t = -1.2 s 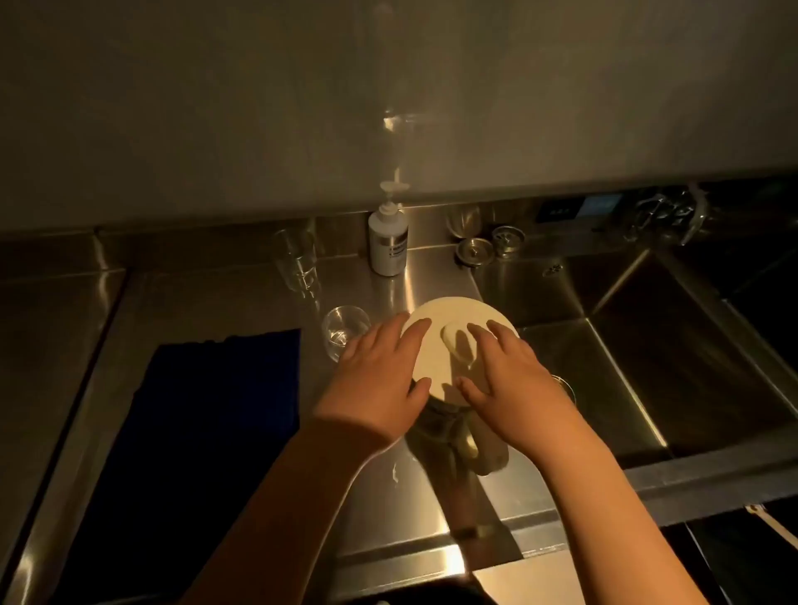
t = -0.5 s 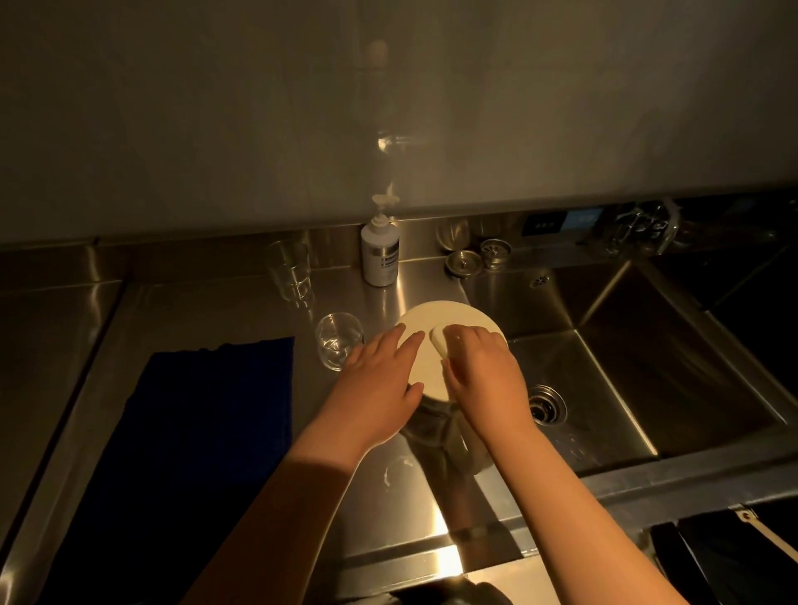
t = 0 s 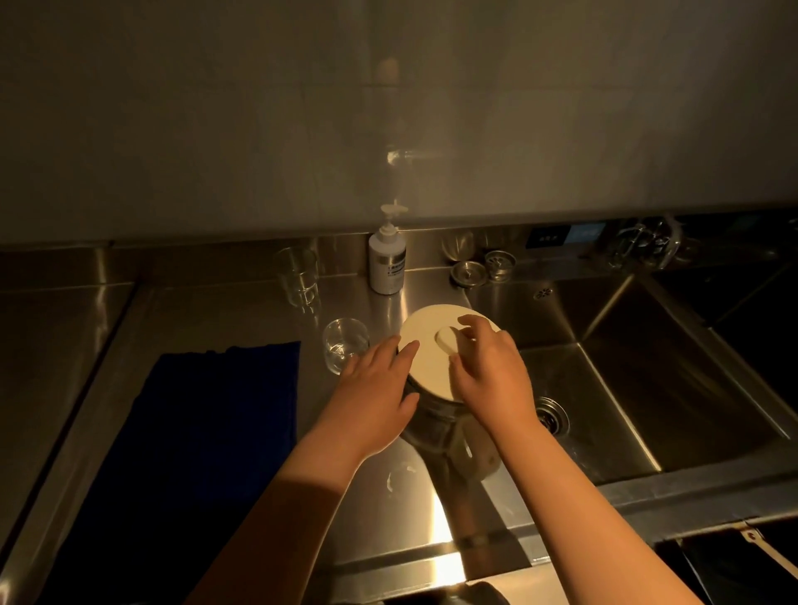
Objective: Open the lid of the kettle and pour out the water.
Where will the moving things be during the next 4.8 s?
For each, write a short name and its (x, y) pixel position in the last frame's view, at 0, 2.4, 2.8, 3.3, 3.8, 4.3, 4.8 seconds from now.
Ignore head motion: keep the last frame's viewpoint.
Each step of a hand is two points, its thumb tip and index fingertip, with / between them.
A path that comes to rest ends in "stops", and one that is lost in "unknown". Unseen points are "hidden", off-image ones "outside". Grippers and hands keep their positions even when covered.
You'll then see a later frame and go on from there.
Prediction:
cream round kettle lid: (449, 348) (440, 336) stops
glass kettle with cream handle: (450, 412) (450, 412) (450, 412) (450, 412) (433, 382) (432, 380) (430, 374)
left hand: (421, 382)/(418, 326) (416, 394)/(405, 340) (409, 376)/(415, 343) (400, 404)/(413, 338) (375, 402)/(396, 341) (377, 400)/(395, 342) (363, 386)/(380, 330)
right hand: (453, 355)/(461, 320) (444, 328)/(439, 324) (480, 304)/(472, 289) (446, 369)/(465, 340) (431, 377)/(461, 352) (433, 376)/(463, 355) (429, 370)/(458, 351)

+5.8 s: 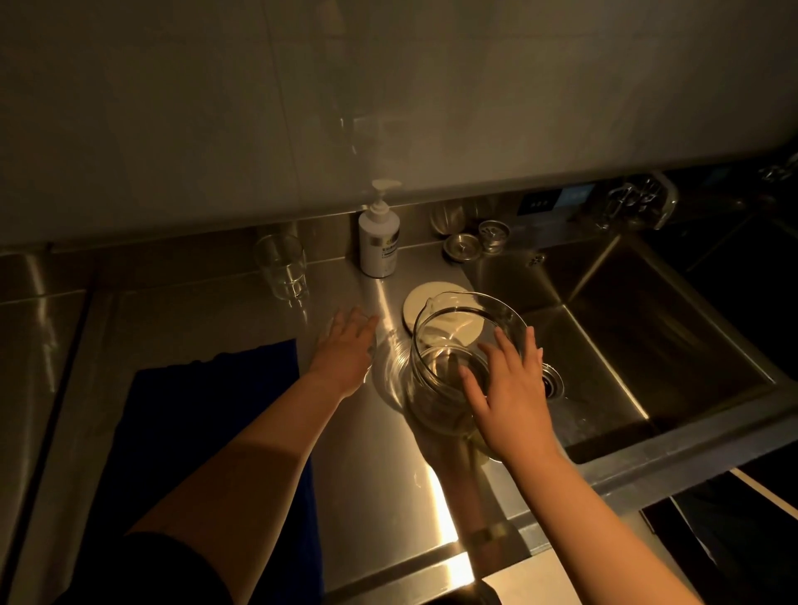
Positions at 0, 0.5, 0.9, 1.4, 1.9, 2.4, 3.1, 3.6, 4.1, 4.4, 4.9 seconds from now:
glass kettle with cream handle: (460, 363) (460, 363) (461, 360) (458, 357) (458, 366) (418, 372) (356, 390) (332, 407) (333, 407) (330, 406) (325, 406)
short clear glass cup: (352, 337) (351, 366) (362, 403) (377, 455) (372, 492) (290, 514) (132, 540) (109, 547) (98, 557) (74, 574) (74, 574)
left hand: (368, 349)/(375, 309) (371, 385)/(379, 335) (386, 416)/(388, 367) (399, 462)/(396, 410) (394, 505)/(386, 441) (321, 525)/(307, 458) (183, 557)/(176, 477) (156, 565)/(162, 475) (159, 559)/(162, 474) (194, 543)/(184, 457) (300, 525)/(309, 446)
right hand: (461, 364)/(481, 334) (461, 366)/(477, 344) (467, 393)/(472, 374) (481, 454)/(480, 379) (478, 456)/(482, 393) (450, 456)/(422, 402) (343, 503)/(295, 455) (287, 516)/(221, 484) (277, 522)/(220, 491) (280, 545)/(226, 495) (351, 501)/(331, 457)

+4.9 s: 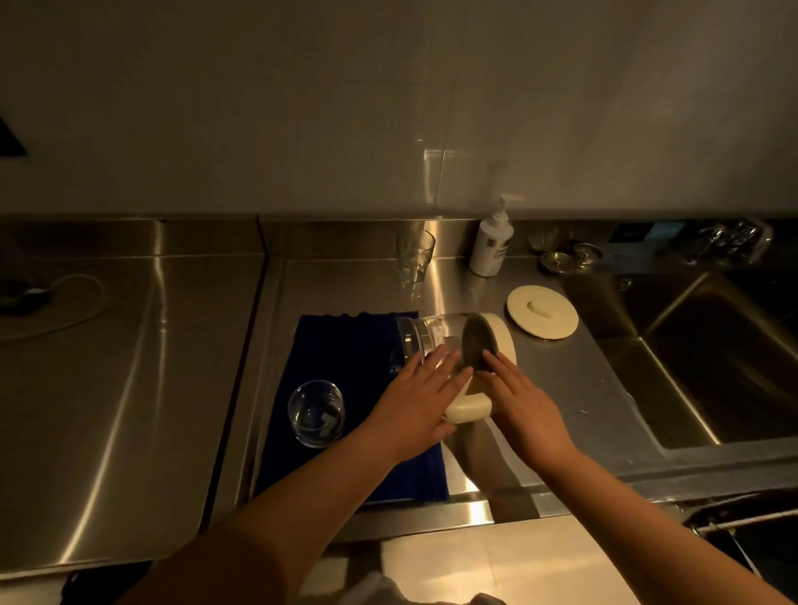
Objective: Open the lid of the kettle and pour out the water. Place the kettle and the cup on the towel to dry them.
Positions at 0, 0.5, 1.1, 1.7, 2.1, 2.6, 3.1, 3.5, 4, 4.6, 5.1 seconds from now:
glass kettle with cream handle: (454, 355) (444, 339) (405, 320) (399, 310) (395, 309) (393, 310) (377, 310) (363, 310) (357, 311) stops
left hand: (456, 416)/(471, 358) (420, 363)/(434, 321) (379, 342)/(395, 296) (362, 324)/(371, 289) (369, 330)/(393, 274) (367, 335)/(381, 275) (338, 330)/(355, 266) (317, 331)/(336, 275) (319, 333)/(332, 280) (332, 429)/(338, 376) (330, 431)/(342, 378)
right hand: (485, 416)/(475, 379) (464, 383)/(454, 342) (418, 346)/(401, 302) (402, 325)/(393, 276) (388, 313)/(404, 259) (386, 325)/(410, 271) (380, 334)/(385, 290) (369, 338)/(367, 303) (365, 343)/(360, 305) (341, 439)/(337, 396) (333, 447)/(340, 394)

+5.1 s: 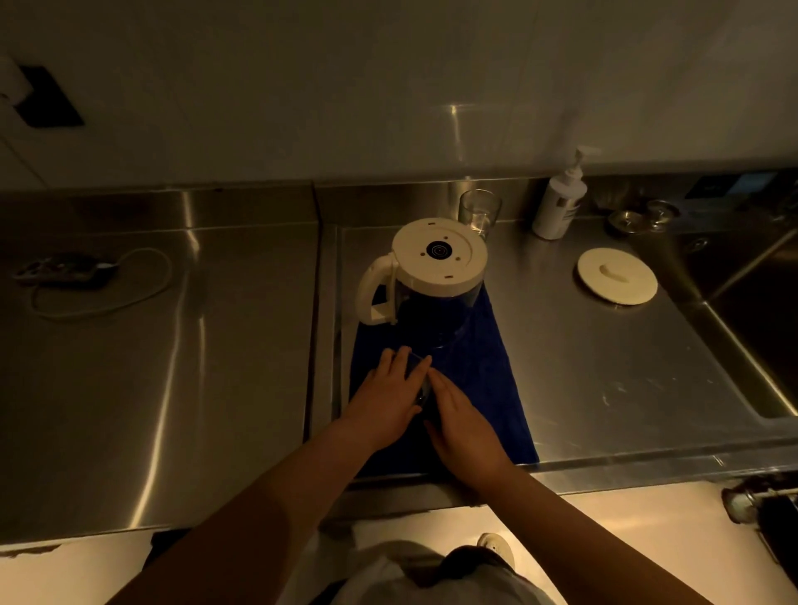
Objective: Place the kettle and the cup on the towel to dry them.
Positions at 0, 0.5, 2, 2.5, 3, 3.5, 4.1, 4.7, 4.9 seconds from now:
short clear glass cup: (411, 385) (437, 397) (413, 405) (447, 399) (447, 403) (452, 402) (462, 402) (422, 397) (411, 388)
left hand: (417, 402)/(427, 349) (447, 411)/(453, 363) (393, 420)/(415, 358) (440, 415)/(448, 355) (440, 415)/(445, 357) (443, 420)/(448, 357) (450, 420)/(445, 359) (424, 406)/(419, 347) (407, 403)/(403, 352)
right hand: (423, 417)/(428, 365) (427, 427)/(440, 371) (421, 430)/(413, 381) (456, 425)/(455, 377) (451, 432)/(449, 380) (453, 428)/(454, 375) (468, 434)/(464, 377) (427, 412)/(416, 365) (428, 413)/(412, 371)

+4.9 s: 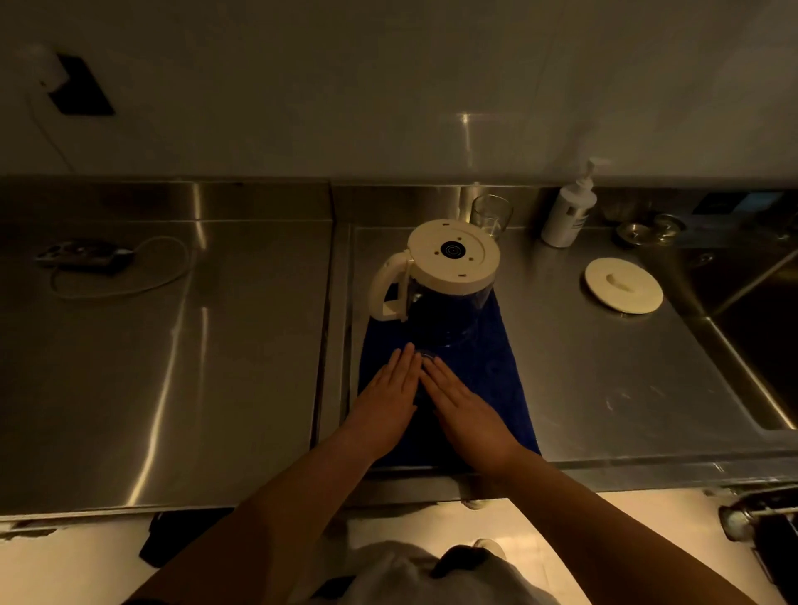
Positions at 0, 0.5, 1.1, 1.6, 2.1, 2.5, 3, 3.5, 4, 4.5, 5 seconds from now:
cream round kettle lid: (623, 286) (623, 286) (623, 286) (623, 286) (623, 286) (623, 286) (625, 281) (638, 287) (645, 354) (527, 494) outside
tall clear drinking glass: (490, 217) (490, 217) (490, 217) (490, 217) (490, 217) (490, 217) (487, 214) (541, 245) (581, 339) (442, 541) outside
left hand: (416, 396)/(414, 347) (449, 402)/(446, 351) (551, 392)/(535, 356) (556, 356)/(534, 332) (539, 240)/(527, 207) (514, 216)/(499, 192) (506, 218)/(489, 194) (562, 253)/(545, 225) (608, 351)/(592, 304) (486, 564)/(451, 472) outside
right hand: (436, 407)/(423, 365) (462, 415)/(455, 373) (574, 400)/(562, 377) (632, 343)/(617, 325) (623, 288)/(621, 262) (615, 291)/(609, 273) (617, 298)/(608, 271) (632, 329)/(617, 279) (634, 380)/(619, 345) (533, 562)/(490, 479) outside

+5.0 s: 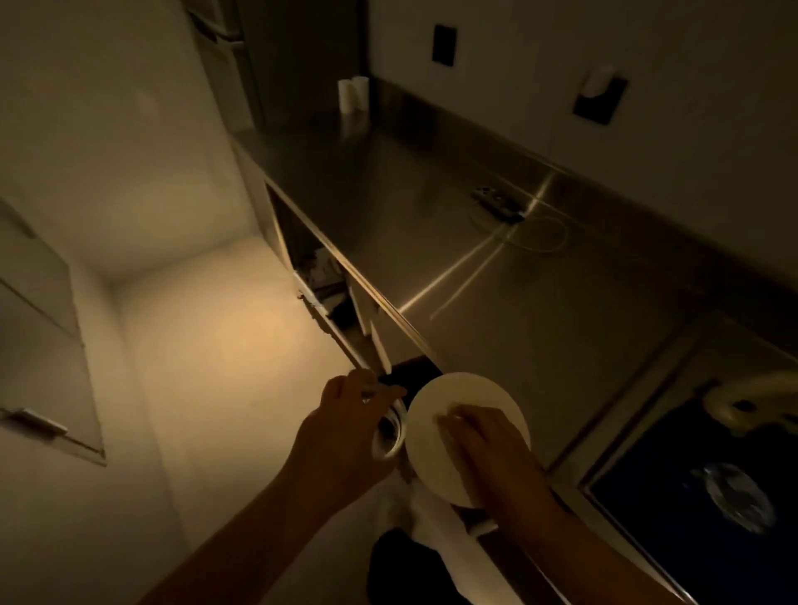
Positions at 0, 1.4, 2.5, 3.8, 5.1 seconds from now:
cream round kettle lid: (466, 438) (282, 143) (307, 144) (291, 123) (291, 123)
tall clear drinking glass: (379, 424) (252, 136) (283, 122) (276, 131) (280, 135)
left hand: (411, 448)/(408, 374) (250, 129)/(260, 105) (271, 115)/(290, 99) (258, 119)/(269, 106) (267, 126)/(282, 105)
right hand: (442, 453)/(429, 415) (282, 157)/(277, 144) (306, 148)/(309, 145) (263, 130)/(279, 114) (266, 130)/(275, 113)

